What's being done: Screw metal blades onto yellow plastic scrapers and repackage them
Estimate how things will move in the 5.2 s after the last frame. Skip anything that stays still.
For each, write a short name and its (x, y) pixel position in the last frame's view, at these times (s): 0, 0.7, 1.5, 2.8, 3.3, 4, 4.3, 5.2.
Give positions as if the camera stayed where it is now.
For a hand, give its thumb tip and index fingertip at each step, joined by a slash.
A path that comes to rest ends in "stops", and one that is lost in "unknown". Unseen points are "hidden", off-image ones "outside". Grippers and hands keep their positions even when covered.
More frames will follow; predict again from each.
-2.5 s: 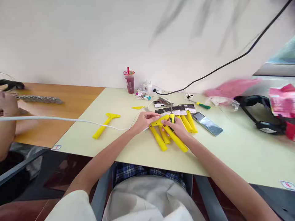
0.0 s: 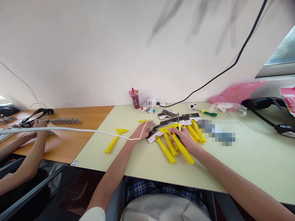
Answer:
left hand: (149, 129)/(155, 124) (147, 134)/(143, 135) (155, 131)/(150, 133) (165, 136)/(161, 132) (163, 132)/(161, 129) (163, 132)/(162, 129) (162, 130)/(161, 130) (159, 119)/(158, 118)
right hand: (166, 128)/(173, 131) (166, 129)/(174, 132) (166, 128)/(173, 133) (163, 134)/(167, 135) (164, 131)/(169, 130) (165, 131)/(169, 130) (165, 132)/(168, 131) (171, 124)/(176, 126)

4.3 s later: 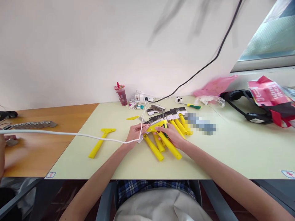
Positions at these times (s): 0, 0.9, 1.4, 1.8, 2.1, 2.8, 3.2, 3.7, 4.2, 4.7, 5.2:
bare yellow scraper with blade: (166, 141) (169, 133) (168, 135) (167, 137) (168, 137) (173, 133) (179, 126) (179, 126) (186, 121) (196, 116) (193, 117)
green and yellow screwdriver: (165, 123) (172, 118) (171, 119) (168, 121) (168, 121) (174, 118) (182, 113) (182, 114) (194, 110) (204, 109) (202, 109)
yellow scraper with card sleeve: (151, 145) (151, 145) (151, 145) (151, 145) (151, 145) (151, 145) (151, 145) (151, 145) (139, 141) (129, 139) (127, 135)
yellow scraper with card sleeve: (159, 141) (159, 141) (159, 141) (159, 141) (159, 141) (159, 141) (157, 138) (150, 129) (142, 118) stops
yellow scraper with card sleeve: (162, 135) (162, 135) (162, 135) (162, 135) (162, 135) (162, 135) (162, 136) (155, 127) (151, 120) stops
left hand: (151, 126)/(150, 127) (148, 115)/(146, 114) (143, 117)/(140, 116) (144, 118)/(140, 118) (142, 121)/(140, 122) (148, 127)/(148, 128) (164, 134)/(163, 135) (156, 134)/(157, 135) (160, 147)/(159, 149) (148, 147)/(150, 148) (143, 152)/(143, 156)
right hand: (154, 128)/(157, 127) (159, 120)/(165, 121) (158, 122)/(163, 121) (155, 124)/(161, 124) (155, 125)/(161, 125) (164, 121)/(168, 125) (172, 113)/(177, 118) (172, 114)/(177, 118) (181, 108)/(186, 112) (194, 106)/(198, 107) (191, 107)/(195, 108)

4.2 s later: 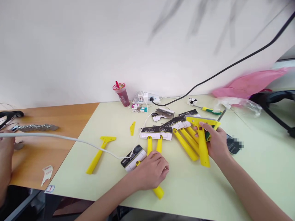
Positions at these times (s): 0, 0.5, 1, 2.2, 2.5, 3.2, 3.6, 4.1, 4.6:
bare yellow scraper with blade: (203, 139) (216, 131) (212, 132) (207, 136) (201, 144) (176, 169) (188, 167) (204, 170) (208, 193)
green and yellow screwdriver: (216, 126) (232, 124) (228, 124) (223, 125) (211, 129) (176, 149) (191, 148) (211, 152) (214, 175)
yellow scraper with card sleeve: (141, 165) (128, 164) (127, 153) (112, 155) stops
yellow scraper with card sleeve: (150, 143) (150, 143) (150, 143) (150, 143) (150, 143) (150, 143) (120, 160) (122, 164) (130, 182)
yellow scraper with card sleeve: (160, 142) (160, 142) (160, 142) (171, 163) (185, 156) stops
left hand: (166, 169)/(166, 172) (152, 170)/(154, 172) (147, 174)/(146, 178) (167, 169)/(168, 168) (149, 158)/(151, 154) (151, 163)/(153, 163) (137, 160)/(141, 150) (132, 162)/(134, 153) (140, 184)/(144, 185)
right hand: (197, 121)/(203, 124) (215, 118)/(222, 120) (211, 119)/(218, 121) (202, 118)/(210, 122) (192, 124)/(199, 127) (162, 156)/(169, 153) (174, 149)/(182, 149) (192, 151)/(197, 147) (194, 169)/(195, 164)

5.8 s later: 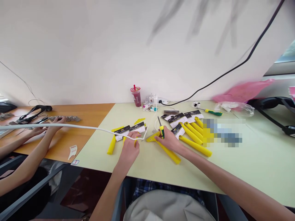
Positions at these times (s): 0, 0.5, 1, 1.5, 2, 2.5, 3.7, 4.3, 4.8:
bare yellow scraper with blade: (164, 147) (163, 148) (163, 148) (163, 148) (163, 148) (163, 148) (163, 148) (156, 152) (159, 152)
green and yellow screwdriver: (161, 129) (166, 137) (176, 152) (217, 145) (223, 151) (217, 152) hidden (170, 136) (161, 142)
yellow scraper with card sleeve: (124, 138) (124, 138) (124, 138) (127, 141) (134, 148) (135, 157) (187, 134) (183, 136) (183, 136)
yellow scraper with card sleeve: (136, 133) (145, 145) (160, 163) (200, 160) (207, 168) (201, 168) hidden (196, 134) (196, 134)
left hand: (135, 141)/(141, 136) (144, 153)/(151, 145) (168, 186)/(172, 172) (126, 149)/(125, 139) (132, 161)/(135, 149) (133, 173)/(135, 156) (196, 147)/(191, 134) (169, 172)/(170, 161) (143, 143)/(143, 145)
right hand: (156, 136)/(162, 134) (154, 144)/(158, 142) (162, 151)/(168, 151) (197, 144)/(211, 144) (202, 149)/(216, 150) (197, 150)/(210, 152) unknown

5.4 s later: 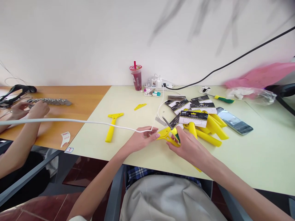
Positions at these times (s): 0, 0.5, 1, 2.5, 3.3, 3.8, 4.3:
bare yellow scraper with blade: (176, 145) (197, 168) (197, 167) (212, 170) (193, 140) (150, 117) (144, 106)
green and yellow screwdriver: (174, 132) (190, 140) (191, 141) (197, 137) (191, 129) (176, 123) (164, 133)
left hand: (160, 134)/(159, 132) (173, 148)/(171, 145) (172, 147)/(169, 137) (174, 146)/(179, 134) (180, 121)/(179, 122) (148, 104)/(146, 110) (142, 93)/(141, 97)
right hand: (169, 141)/(176, 137) (171, 150)/(182, 146) (174, 146)/(182, 147) (182, 136)/(184, 139) (178, 127)/(180, 131) (177, 122)/(180, 130) (163, 134)/(161, 133)

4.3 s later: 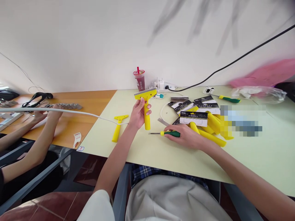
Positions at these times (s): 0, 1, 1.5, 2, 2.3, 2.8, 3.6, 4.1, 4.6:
bare yellow scraper with blade: (147, 107) (148, 113) (147, 113) (151, 120) (153, 122) (152, 122) (152, 123) (151, 124) (151, 127)
green and yellow screwdriver: (167, 133) (169, 135) (175, 128) (188, 116) (187, 116) (185, 117) (185, 117) (183, 118) (181, 120)
left hand: (144, 95)/(144, 99) (150, 101)/(147, 104) (148, 101)/(146, 103) (156, 107)/(154, 109) (160, 112)/(159, 113) (160, 112)/(160, 112) (160, 112)/(160, 112) (161, 114)/(160, 114) (163, 114)/(161, 114)
right hand: (166, 134)/(164, 133) (167, 136)/(166, 135) (172, 129)/(171, 129) (184, 114)/(185, 116) (184, 114)/(184, 116) (181, 116)/(183, 118) (181, 116)/(183, 118) (181, 118)/(181, 118) (180, 120)/(179, 119)

